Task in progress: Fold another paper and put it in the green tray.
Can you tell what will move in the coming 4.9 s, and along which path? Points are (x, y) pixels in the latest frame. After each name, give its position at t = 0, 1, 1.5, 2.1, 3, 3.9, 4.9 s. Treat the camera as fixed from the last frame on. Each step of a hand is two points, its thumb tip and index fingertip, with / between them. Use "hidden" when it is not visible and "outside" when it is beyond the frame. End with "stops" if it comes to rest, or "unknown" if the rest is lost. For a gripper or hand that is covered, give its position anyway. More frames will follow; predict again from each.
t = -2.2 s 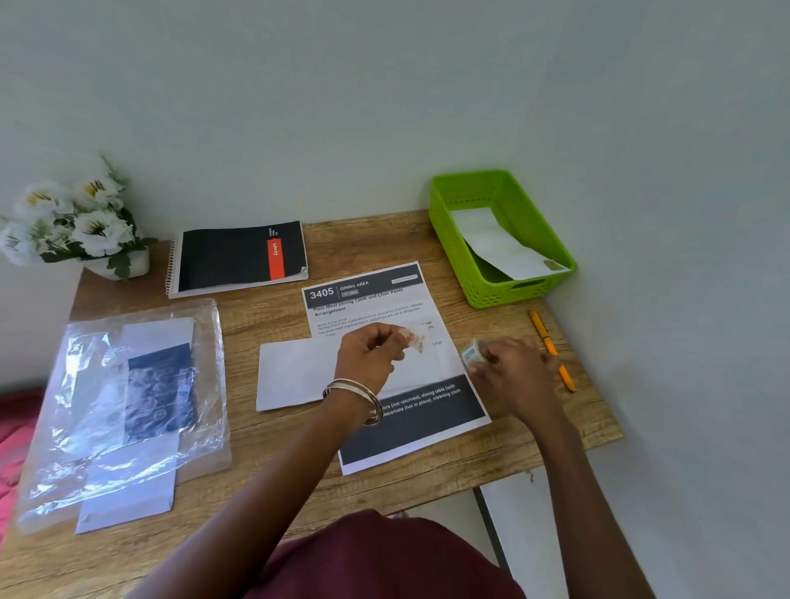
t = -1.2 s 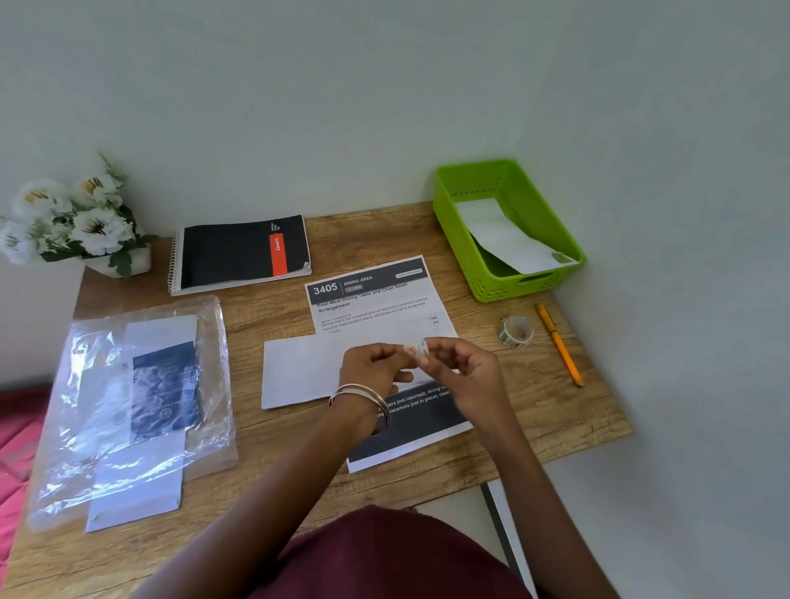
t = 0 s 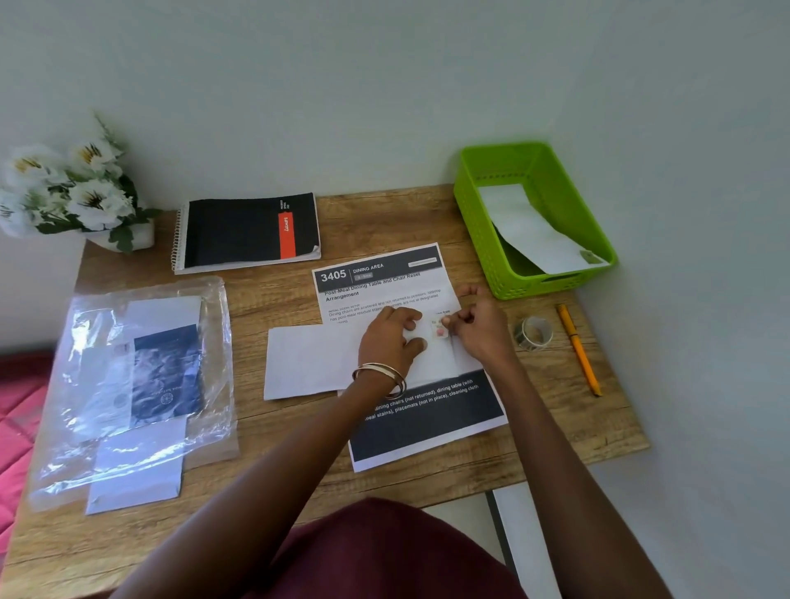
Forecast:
white envelope: (353, 356) (353, 356) (353, 356) (353, 356) (353, 356) (353, 356) (375, 356)
left hand: (423, 342)/(419, 317) (423, 339)/(426, 313) (422, 339)/(426, 314) (423, 338)/(424, 314) (422, 338)/(425, 314) (421, 348)/(421, 329) (371, 332)/(376, 316)
right hand: (443, 318)/(459, 291) (434, 320)/(454, 296) (436, 320)/(455, 294) (432, 318)/(462, 300) (429, 326)/(447, 272) (430, 315)/(458, 276) (455, 330)/(464, 307)

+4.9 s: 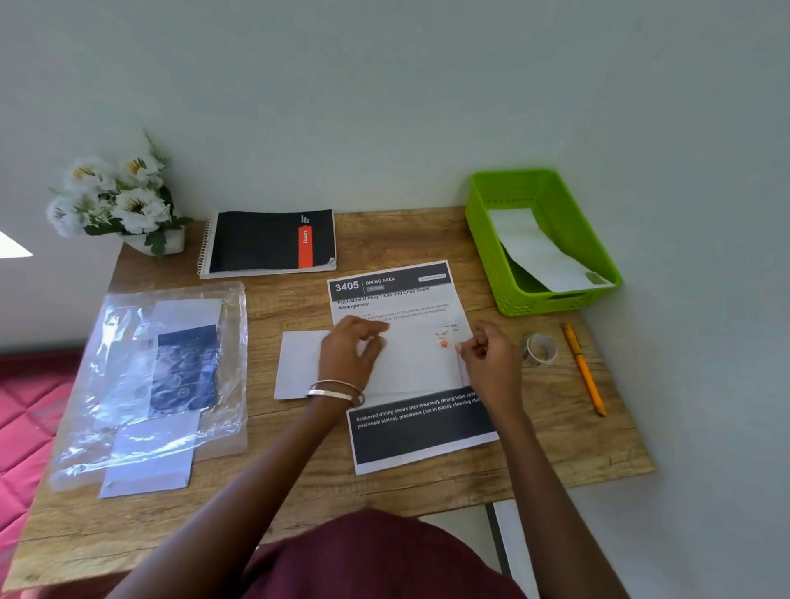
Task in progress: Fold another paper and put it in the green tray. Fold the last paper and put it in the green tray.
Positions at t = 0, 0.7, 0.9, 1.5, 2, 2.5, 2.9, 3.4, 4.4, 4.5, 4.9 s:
piece of clear tape with a small stamp: (444, 340) (450, 327) (478, 312) (642, 260) (627, 266) (601, 276) stops
white envelope: (383, 362) (379, 354) (396, 332) (568, 238) (569, 254) (554, 255) stops
printed paper sheet: (411, 401) (411, 401) (411, 401) (411, 401) (411, 401) (411, 401) (411, 401) (383, 367) (376, 373) (377, 376) (376, 380)
left hand: (380, 339)/(385, 325) (299, 344)/(270, 326) (307, 297)/(301, 296) (422, 260)/(431, 259) (412, 285)/(422, 281) (406, 292)/(417, 288) (372, 322)/(373, 313) (336, 359)/(330, 326) (329, 361)/(321, 324) (330, 360)/(313, 317) (329, 359)/(332, 325)
right hand: (461, 342)/(471, 321) (448, 341)/(451, 339) (476, 317)/(472, 320) (626, 266)/(630, 260) (620, 268)/(627, 271) (619, 274)/(616, 278) (480, 323)/(481, 321) (421, 380)/(456, 359) (419, 313)/(428, 293) (426, 319)/(426, 304) (452, 345)/(428, 322)

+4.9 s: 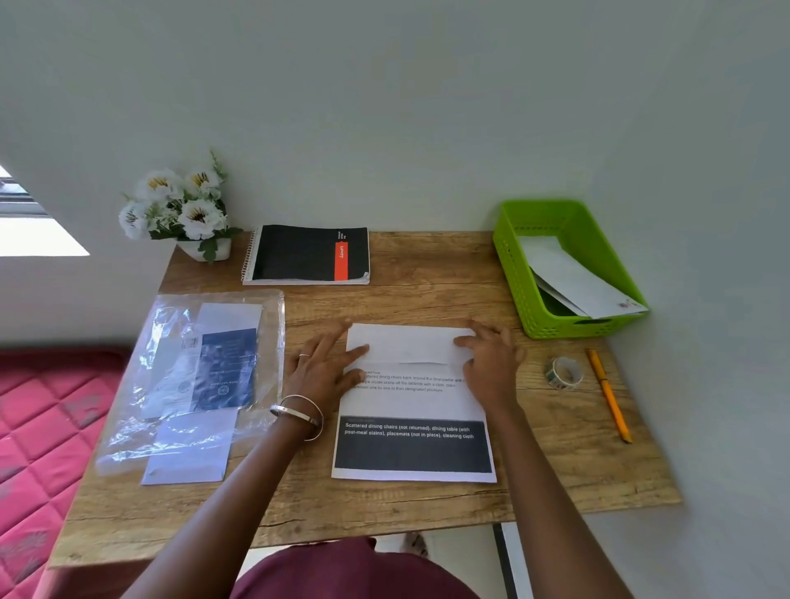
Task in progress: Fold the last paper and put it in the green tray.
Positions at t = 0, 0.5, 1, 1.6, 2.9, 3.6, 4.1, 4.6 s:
printed paper sheet: (412, 388) (406, 391) (415, 383) (413, 379) (409, 356) stops
left hand: (361, 368)/(364, 335) (361, 368)/(363, 340) (360, 362)/(361, 334) (354, 361)/(358, 343) (370, 389)/(355, 335) (368, 391)/(363, 336) (366, 390)/(378, 361) (373, 410)/(375, 358)
right hand: (479, 362)/(455, 338) (389, 348)/(395, 316) (466, 355)/(476, 340) (469, 399)/(494, 385) (402, 387)/(419, 376) (456, 395)/(472, 377) (461, 378)/(475, 385) (479, 362)/(477, 356)

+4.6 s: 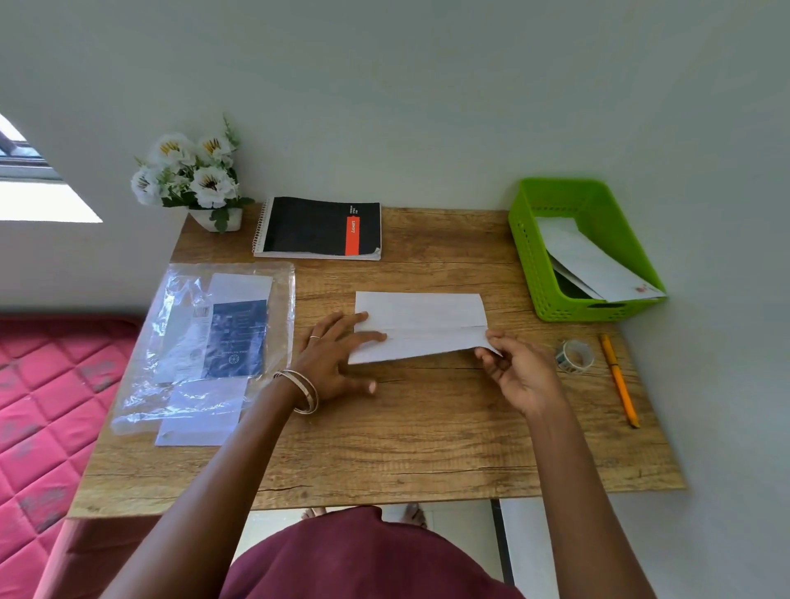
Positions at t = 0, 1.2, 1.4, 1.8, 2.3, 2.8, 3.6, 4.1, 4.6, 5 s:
printed paper sheet: (421, 327) (411, 315) (409, 308) (407, 308) (404, 317) (414, 316) (405, 318) (417, 329) (416, 328) (428, 328)
left hand: (381, 385)/(384, 334) (362, 330)/(353, 313) (361, 332)/(361, 321) (360, 332)/(363, 320) (360, 320)/(342, 289) (359, 323)/(362, 298) (374, 331)/(360, 321) (378, 320)/(367, 282) (374, 338)/(379, 321) (320, 357)/(324, 343)
right hand: (489, 341)/(488, 336) (455, 319)/(470, 308) (457, 328)/(481, 314) (458, 330)/(455, 317) (450, 316)/(464, 315) (374, 326)/(368, 294) (441, 339)/(450, 310) (471, 322)/(475, 322) (436, 338)/(437, 319) (436, 340)/(441, 319)

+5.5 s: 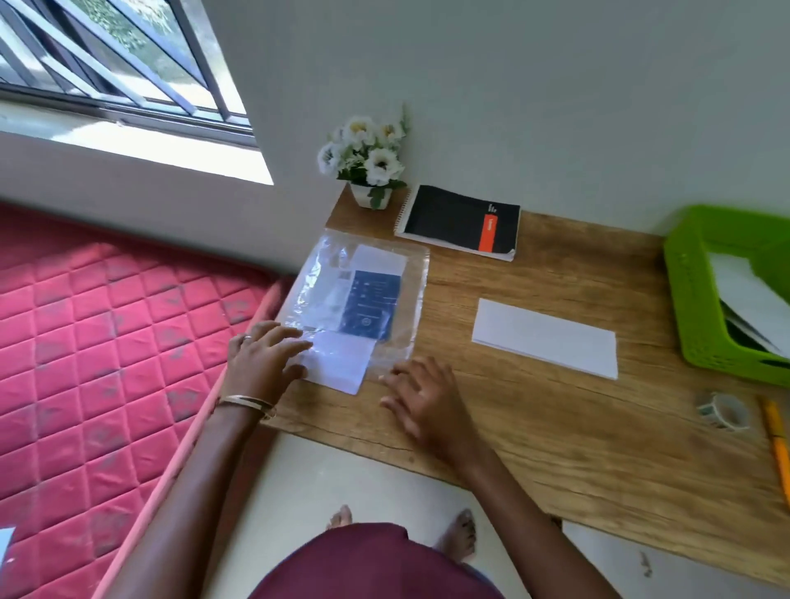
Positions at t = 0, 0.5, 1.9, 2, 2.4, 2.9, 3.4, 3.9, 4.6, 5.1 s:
white envelope: (349, 335) (348, 337) (393, 278) (421, 288) (504, 294) (592, 298) (575, 336) (553, 328) (544, 333) (539, 333)
left hand: (303, 374)/(307, 353) (293, 330)/(294, 337) (268, 242)/(316, 273) (260, 219)/(331, 241) (496, 315)/(498, 269) (627, 332)/(617, 292) (599, 291)/(618, 288) (576, 279)/(617, 261) (559, 377)/(583, 290) (545, 374)/(576, 287)
right hand: (384, 394)/(386, 374) (333, 391)/(350, 374) (470, 228)/(467, 212) (529, 231)/(544, 197) (662, 285)/(647, 274) (695, 318)/(683, 287) (689, 320)/(716, 285) (655, 321)/(655, 301) (624, 338)/(622, 320) (626, 329)/(652, 305)

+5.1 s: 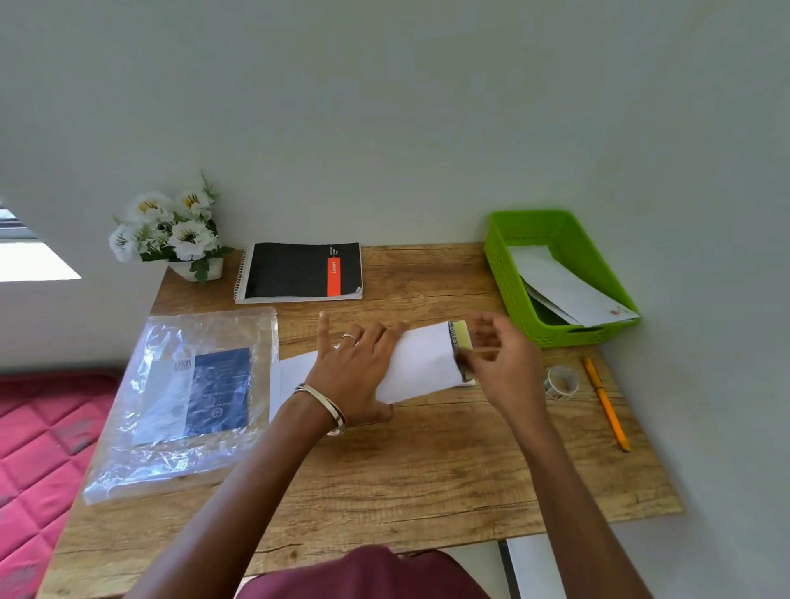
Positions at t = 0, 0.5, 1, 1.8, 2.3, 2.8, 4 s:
printed paper sheet: (429, 365) (429, 365) (429, 365) (411, 373) (487, 297) (452, 330) hidden
white envelope: (390, 368) (390, 367) (337, 352) (326, 347) (321, 347) (321, 346) (358, 366)
left hand: (402, 408)/(405, 317) (411, 406)/(399, 314) (363, 380)/(339, 321) (353, 376)/(326, 311) (351, 376)/(320, 309) (350, 379)/(320, 313) (386, 398)/(366, 328)
right hand: (453, 345)/(465, 317) (437, 348)/(436, 339) (464, 336)/(470, 341) (441, 363)/(465, 347) (542, 308)/(547, 299) (503, 327)/(503, 319) (425, 343)/(422, 335)

